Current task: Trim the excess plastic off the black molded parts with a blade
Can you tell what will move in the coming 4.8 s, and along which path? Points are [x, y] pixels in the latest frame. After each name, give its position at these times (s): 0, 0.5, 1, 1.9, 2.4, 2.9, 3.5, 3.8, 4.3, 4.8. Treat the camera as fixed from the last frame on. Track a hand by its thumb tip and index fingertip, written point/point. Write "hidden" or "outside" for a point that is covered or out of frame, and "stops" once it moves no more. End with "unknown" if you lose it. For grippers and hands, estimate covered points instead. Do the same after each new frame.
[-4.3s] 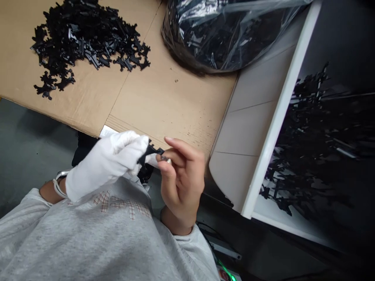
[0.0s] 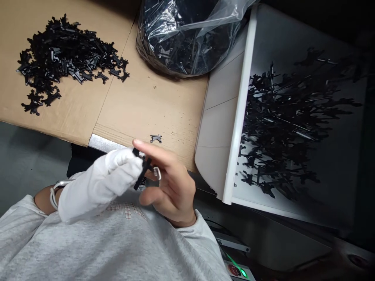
metal trimming blade: [156, 173] [164, 159] [172, 151] [148, 162] [156, 164] [145, 173] [196, 169] [191, 169] [180, 163] [156, 146]
black molded plastic part: [141, 168] hidden [135, 153] [135, 157] [137, 157] [136, 151] [150, 139] [164, 140] stops
right hand: [133, 197]/[130, 139] [143, 154]/[129, 151] [146, 144]/[146, 158] [138, 163]/[129, 143] [148, 172]/[141, 140] [131, 181]/[135, 153] [204, 160]/[199, 149] [202, 157]/[199, 148] [183, 152]/[177, 142] [135, 136]/[136, 139]

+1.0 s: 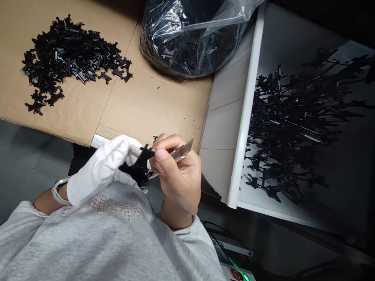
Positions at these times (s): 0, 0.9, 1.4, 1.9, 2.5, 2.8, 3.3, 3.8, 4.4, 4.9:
metal trimming blade: [178, 153] [153, 164] [161, 167] [149, 176] [202, 172] [196, 172] [184, 165] [160, 147] [154, 169] [142, 178]
black molded plastic part: [144, 157] [143, 159] [143, 159] [143, 153] [154, 140] [169, 141] stops
black molded plastic part: hidden hidden hidden hidden hidden hidden hidden [136, 137] [135, 146] [134, 178]
left hand: [145, 144]/[138, 164] [140, 157]/[124, 175] [137, 157]/[125, 172] unknown
right hand: [151, 146]/[150, 160] [142, 165]/[134, 145] [153, 174]/[146, 142] [135, 183]/[140, 155] [210, 163]/[205, 151] [207, 160]/[204, 151] [187, 154]/[181, 143] [138, 137]/[139, 140] [149, 175]/[139, 154] [132, 190]/[127, 148]

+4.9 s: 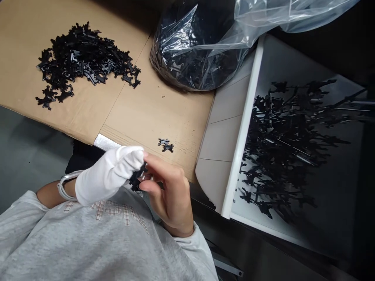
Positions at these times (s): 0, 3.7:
metal trimming blade: [146, 177] [163, 166]
right hand: [135, 188]/[135, 148] [156, 166]/[159, 156]

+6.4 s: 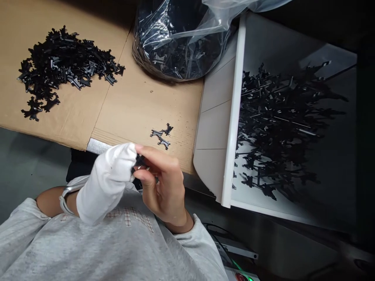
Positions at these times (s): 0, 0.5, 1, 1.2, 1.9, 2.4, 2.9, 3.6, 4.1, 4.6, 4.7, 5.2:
metal trimming blade: [156, 179] [168, 164] [166, 153] [168, 154] [148, 165] [151, 174] [160, 161] [191, 166] [185, 160] [157, 144] [152, 145] [145, 155]
black molded plastic part: [139, 162] [137, 161] [135, 158] [135, 154] [134, 160] [133, 156] [142, 154] [152, 142] stops
black molded plastic part: hidden hidden hidden hidden hidden hidden hidden hidden hidden [126, 126] [130, 136] [134, 144]
left hand: [133, 146]/[123, 161] [138, 154]/[144, 158] [143, 154]/[136, 162] [134, 147]/[131, 159] [133, 154]/[130, 167] [130, 149]/[123, 164] [139, 143]/[131, 157] [117, 86]/[109, 87] [119, 85]/[105, 84] [130, 129]/[122, 129] [132, 143]/[125, 141] [142, 127]/[132, 142]
right hand: [128, 173]/[131, 141] [135, 156]/[136, 149] [132, 144]/[144, 156] [132, 143]/[146, 159] [139, 170]/[133, 146] [137, 177]/[136, 157] [152, 161]/[152, 154] [190, 156]/[189, 153] [183, 155]/[180, 151] [137, 140]/[142, 133] [129, 133]/[134, 140] [131, 134]/[136, 142]

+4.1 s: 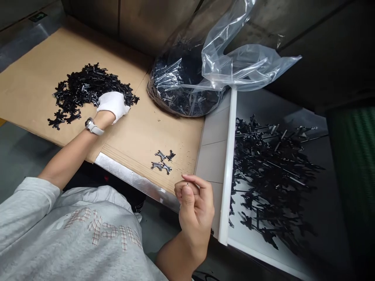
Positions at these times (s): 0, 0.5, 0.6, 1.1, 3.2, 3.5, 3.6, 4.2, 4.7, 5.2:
metal trimming blade: [185, 187] [162, 168] [158, 168] [151, 177] [161, 178] [157, 176] [163, 175] [157, 182] [166, 183] [146, 188]
black molded plastic part: hidden [137, 147] [139, 157] [142, 165] [139, 181] [137, 178] [145, 170] stops
left hand: [132, 109]/[121, 106] [139, 151]/[132, 149] [140, 163]/[134, 160] [153, 153]/[140, 163] unknown
right hand: [183, 182]/[181, 178] [145, 162]/[149, 156] [140, 155]/[141, 160] [142, 156]/[142, 162] [140, 173]/[142, 169] [133, 168]/[141, 180] [143, 165]/[147, 182] [147, 186]/[151, 164] [157, 184]/[160, 163] [134, 192]/[143, 175]

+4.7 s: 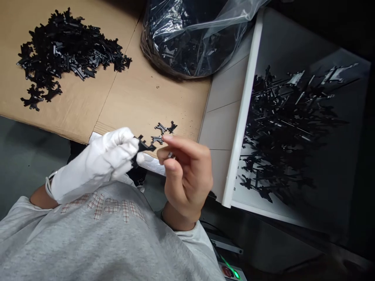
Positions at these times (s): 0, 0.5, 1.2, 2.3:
metal trimming blade: [170, 156] [146, 166] [192, 163] [169, 146]
black molded plastic part: [144, 147] [145, 144] [155, 135] [152, 129]
left hand: [150, 150]/[122, 157] [145, 142]/[120, 148] [155, 134]/[150, 135] [108, 91]/[116, 97]
right hand: [159, 159]/[162, 134] [133, 171]/[141, 151] [190, 157]/[199, 151] [152, 135]/[156, 129]

